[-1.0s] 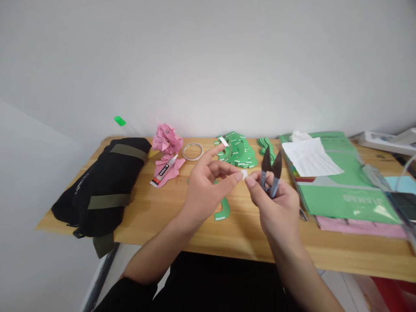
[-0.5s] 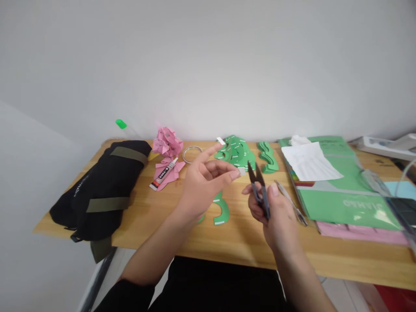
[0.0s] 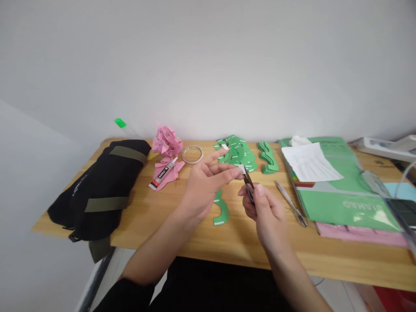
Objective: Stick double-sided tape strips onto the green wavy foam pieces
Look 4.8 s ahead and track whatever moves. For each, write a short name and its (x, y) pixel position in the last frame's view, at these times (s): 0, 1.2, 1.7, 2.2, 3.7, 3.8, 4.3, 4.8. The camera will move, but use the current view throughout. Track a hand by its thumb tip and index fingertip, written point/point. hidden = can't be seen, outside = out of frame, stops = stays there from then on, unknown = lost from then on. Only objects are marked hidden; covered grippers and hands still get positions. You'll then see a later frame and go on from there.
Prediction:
blue-handled thread snips: (250, 185) (247, 184) (247, 197) (247, 199) (250, 197) (249, 197) (240, 200) (244, 197)
white double-sided tape strip: (225, 147) (227, 149) (222, 141) (239, 151) (222, 198) (220, 195) (192, 186) (215, 189)
small white double-sided tape piece: (242, 169) (241, 175) (234, 186) (236, 191) hidden hidden hidden hidden
left hand: (242, 170)/(228, 151) (242, 175)/(231, 151) (229, 185)/(222, 146) (232, 192)/(239, 154) (219, 218)/(225, 198) (218, 217)/(222, 197) (205, 206)/(197, 188) (207, 209)/(219, 189)
right hand: (256, 185)/(240, 198) (251, 182)/(244, 203) (245, 198)/(246, 198) (246, 201)/(251, 204) (241, 197)/(240, 193) (239, 196)/(238, 193) (231, 203)/(233, 196) (234, 198)/(236, 196)

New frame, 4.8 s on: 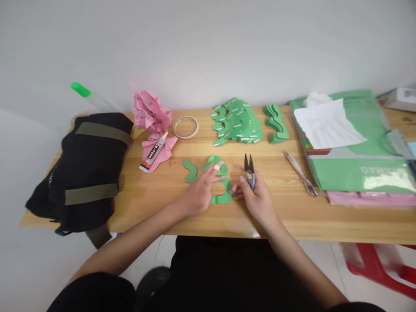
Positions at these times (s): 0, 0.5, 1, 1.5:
blue-handled thread snips: (250, 172) (236, 160) stops
left hand: (208, 187)/(221, 166) (210, 189)/(215, 158) (211, 189)/(211, 160) (208, 188)/(213, 162)
right hand: (239, 175)/(240, 171) (221, 167)/(226, 171) (224, 168)/(225, 172) (224, 168)/(226, 173)

